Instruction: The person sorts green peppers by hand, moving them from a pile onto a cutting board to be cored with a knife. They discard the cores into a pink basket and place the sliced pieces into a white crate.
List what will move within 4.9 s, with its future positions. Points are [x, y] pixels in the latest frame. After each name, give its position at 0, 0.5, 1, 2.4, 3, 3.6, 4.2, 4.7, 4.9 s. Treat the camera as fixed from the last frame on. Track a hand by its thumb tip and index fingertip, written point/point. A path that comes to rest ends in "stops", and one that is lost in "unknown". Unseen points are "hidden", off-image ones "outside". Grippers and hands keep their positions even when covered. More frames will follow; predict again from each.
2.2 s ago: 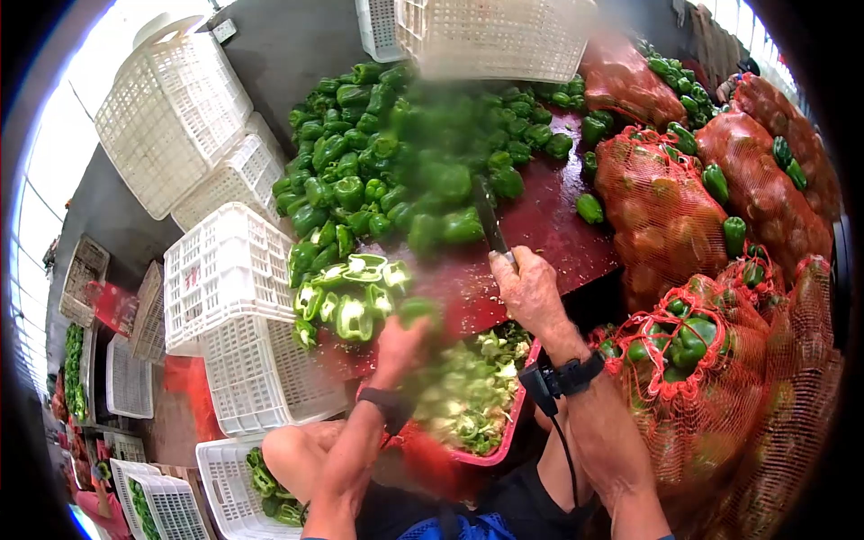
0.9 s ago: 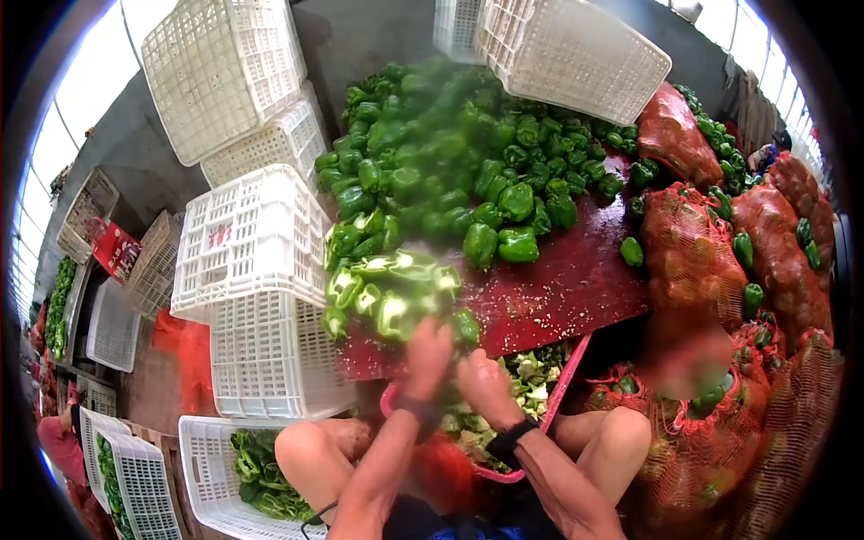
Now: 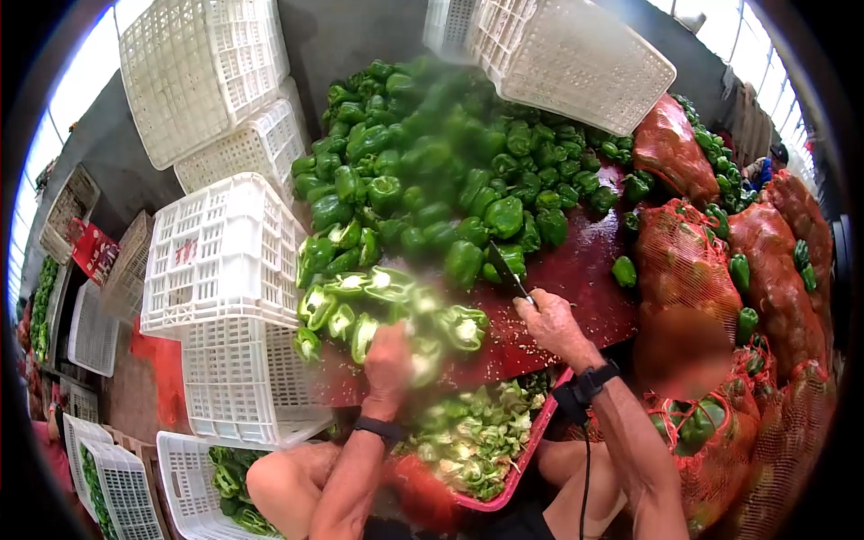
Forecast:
kitchen knife with wooden handle: [512, 278] [509, 285] [520, 297] [536, 331] [559, 328] [535, 310] [508, 317] [542, 311] [553, 290]
green bell pepper: [462, 263] [465, 261] [477, 281] [497, 305] [495, 304] [492, 305] [490, 305] [496, 303] [447, 302]
pepper stem piece: hidden hidden hidden [559, 310] [533, 321] [530, 296] stops
left hand: [406, 338]/[405, 324] [449, 256]/[454, 235] [470, 285]/[457, 274] [496, 314]/[490, 290] [490, 304]/[478, 289] [484, 302]/[476, 286] [482, 302]/[476, 289] [481, 299]/[478, 277] [515, 319]/[516, 289]
right hand: [518, 303]/[530, 313] [518, 306]/[526, 315] [530, 320]/[534, 326] [545, 360]/[548, 358] [569, 353]/[577, 355] [547, 339]/[549, 340] [499, 356]/[510, 344] [544, 332]/[551, 337] [559, 317]/[558, 326]

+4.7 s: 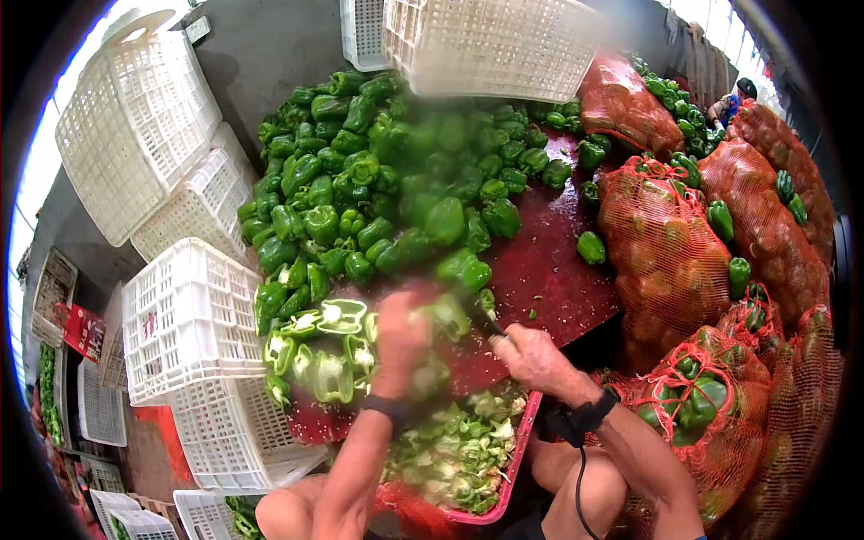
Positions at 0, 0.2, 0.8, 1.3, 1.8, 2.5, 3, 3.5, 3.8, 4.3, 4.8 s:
kitchen knife with wooden handle: [487, 321] [499, 294] [519, 305] [521, 383] [525, 298] [513, 313] [488, 327] [516, 305] [470, 316] [511, 285] [527, 277]
green bell pepper: [445, 317] [393, 326] hidden hidden hidden hidden hidden hidden hidden hidden hidden
green bell pepper: [464, 271] [464, 271] [470, 273] [469, 274] [491, 314] [485, 315] [486, 314] [453, 330] [453, 330] [453, 330] hidden
green bell pepper: [444, 220] [444, 220] [444, 220] [444, 220] [444, 220] [444, 220] [444, 220] [444, 220] [444, 220] [453, 216] [497, 292]
left hand: [426, 318]/[418, 295] [469, 330]/[463, 298] [457, 282]/[451, 254] [454, 279]/[454, 258] [476, 305]/[473, 295] [476, 316]/[466, 307] [460, 323]/[456, 313] [468, 333]/[462, 325] [414, 287]/[409, 276] [463, 231]/[454, 204] [496, 292]/[484, 273]
right hand: [492, 345]/[504, 346] [510, 323]/[513, 332] [528, 334]/[538, 333] [538, 384]/[545, 375] [534, 328]/[543, 330] [533, 350]/[530, 343] [497, 352]/[501, 351] [520, 328]/[535, 330] [483, 338]/[499, 337] [517, 309]/[530, 320] [535, 304]/[545, 315]

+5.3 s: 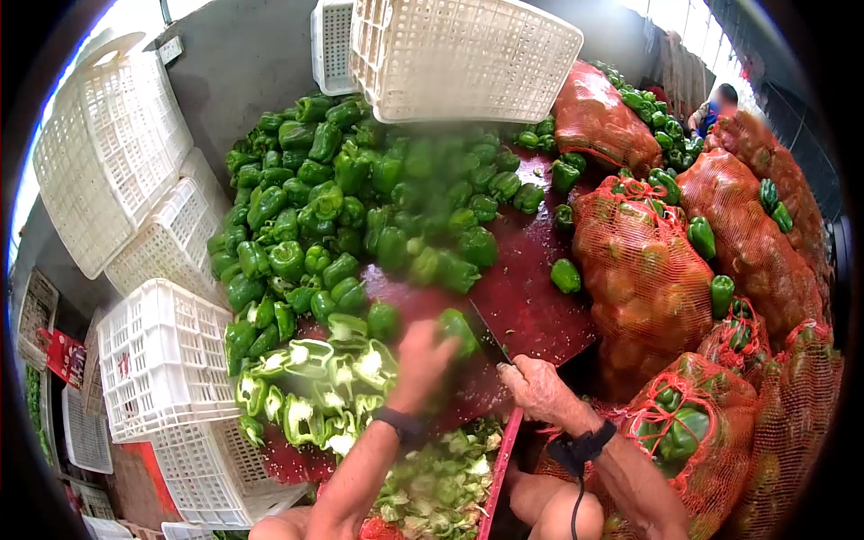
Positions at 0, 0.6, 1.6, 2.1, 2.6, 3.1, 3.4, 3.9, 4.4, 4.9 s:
kitchen knife with wooden handle: [494, 343] [463, 349] [482, 320] [487, 317] [489, 314] [475, 315] [470, 323] [469, 328] [500, 325] [526, 322]
green bell pepper: [456, 332] [452, 333] [459, 348] [459, 348] [459, 348] [459, 348] [459, 348] [459, 348] [459, 348] [455, 359]
green bell pepper: [383, 321] [383, 321] [451, 309] [458, 307] [456, 309] [457, 307] [458, 309] [462, 320] stops
left hand: [460, 344]/[447, 330] [449, 349]/[439, 337] [442, 322]/[434, 304] [456, 310]/[445, 296] [452, 313]/[444, 297] [450, 315]/[440, 303] [450, 318]/[439, 305] [457, 332]/[446, 309] [438, 337]/[427, 318] [441, 376]/[465, 358]
right hand: [512, 385]/[509, 379] [468, 379]/[472, 372] [495, 351]/[496, 349] [501, 342]/[505, 342] [507, 344]/[507, 343] [492, 334]/[489, 328] [477, 343]/[479, 341] [471, 353]/[474, 351] [475, 356]/[481, 357] [521, 337]/[535, 341]

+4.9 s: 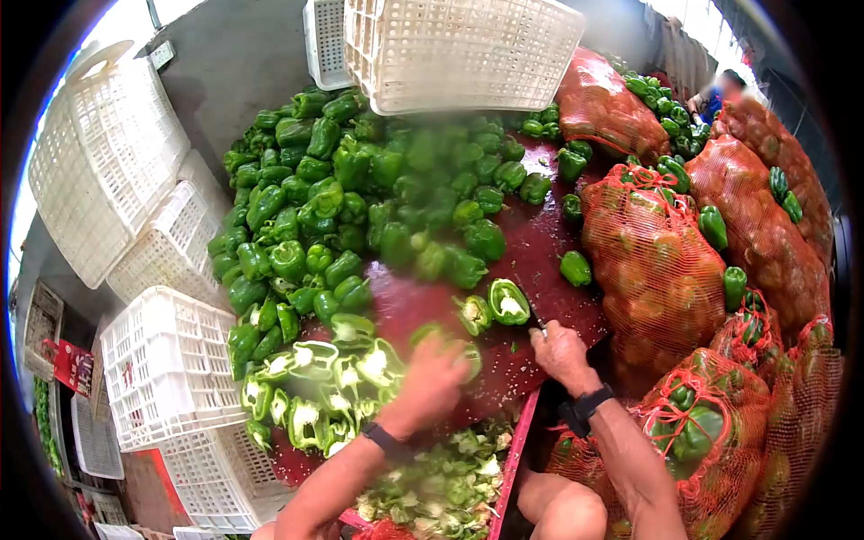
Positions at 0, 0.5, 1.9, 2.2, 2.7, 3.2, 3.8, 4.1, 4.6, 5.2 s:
kitchen knife with wooden handle: [536, 317] [492, 344] hidden hidden hidden [522, 321] stops
green pepper half: [509, 301] [451, 329] hidden hidden hidden hidden hidden hidden hidden hidden
green pepper half: hidden hidden hidden hidden hidden [349, 448] [346, 463] [358, 454] [334, 470] [333, 450]
left hand: [449, 376]/[473, 358] [435, 366]/[437, 343] [362, 518]/[354, 504] [296, 472]/[292, 458] [329, 433]/[335, 429] [342, 447]/[349, 427] [317, 456]/[338, 450] [329, 456]/[348, 450] [306, 448]/[328, 445] [311, 454]/[319, 431]
right hand: [531, 333]/[545, 337] [500, 358]/[516, 354] [394, 324]/[398, 311] [344, 348]/[355, 338] [321, 480]/[312, 459] [348, 464]/[343, 449] [350, 466]/[346, 460] [364, 458]/[357, 451] [334, 458]/[335, 457] [334, 469]/[334, 466]

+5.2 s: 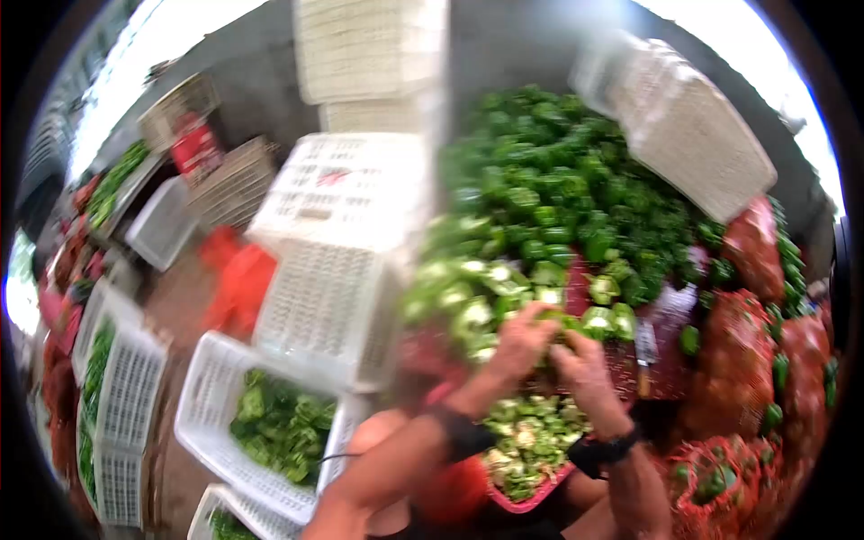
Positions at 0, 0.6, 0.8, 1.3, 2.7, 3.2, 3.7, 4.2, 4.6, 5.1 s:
green pepper half: [564, 328] [503, 323] [501, 309] [293, 465] hidden hidden hidden hidden hidden hidden
green pepper half: [603, 289] [603, 289] hidden hidden [602, 284] [581, 291] [578, 282] [554, 360] [550, 368] [544, 371]
left hand: [553, 321]/[556, 312] [529, 388]/[525, 385] [520, 390]/[513, 385] [421, 459]/[421, 456] [506, 385]/[497, 375] [508, 387]/[501, 379] [533, 334]/[525, 325] [549, 332]/[557, 345] [565, 330]/[575, 350] [563, 340]/[573, 345]
right hand: [554, 343]/[546, 344] [526, 324]/[515, 312] [520, 320]/[513, 297] [307, 449]/[288, 436] [605, 287]/[601, 274] [586, 291]/[591, 282] [587, 286]/[587, 287] [541, 371]/[548, 349] [548, 367]/[558, 353] [567, 349]/[567, 341]

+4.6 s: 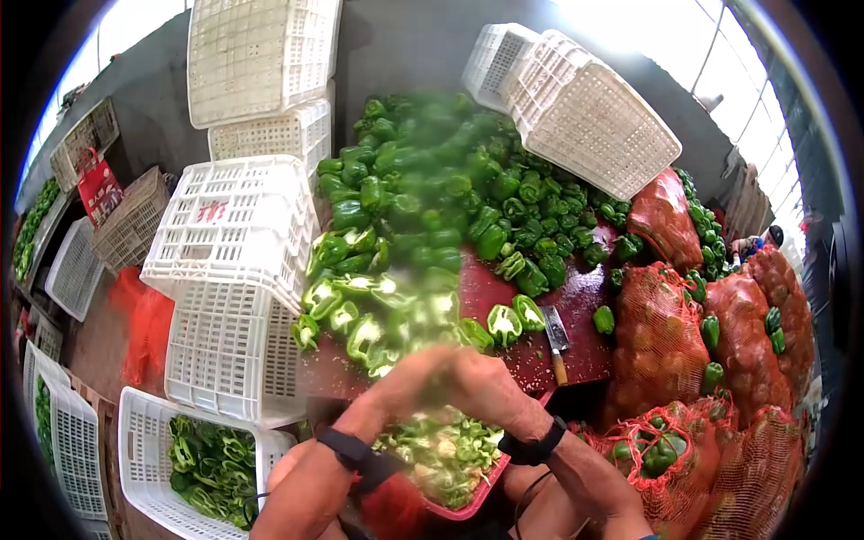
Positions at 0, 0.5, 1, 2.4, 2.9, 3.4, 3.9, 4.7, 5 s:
green pepper half: [445, 382] [436, 388] [426, 365] [427, 383] [422, 362] [194, 481] hidden hidden hidden
green pepper half: hidden hidden hidden hidden hidden hidden [441, 351] [385, 374] [370, 357]
left hand: [452, 342]/[470, 359] [448, 355]/[463, 356] [427, 352]/[440, 334] [432, 360]/[451, 336] [426, 364]/[412, 347] [222, 478]/[214, 460] outside [362, 406]/[364, 398] [352, 370]/[347, 364]
right hand: [444, 380]/[452, 365] [458, 361]/[457, 353] [451, 362]/[451, 349] [435, 392]/[429, 389] [448, 381]/[442, 377] [430, 403]/[437, 403] [433, 357]/[439, 357] [383, 384]/[393, 377] [397, 397]/[401, 384]

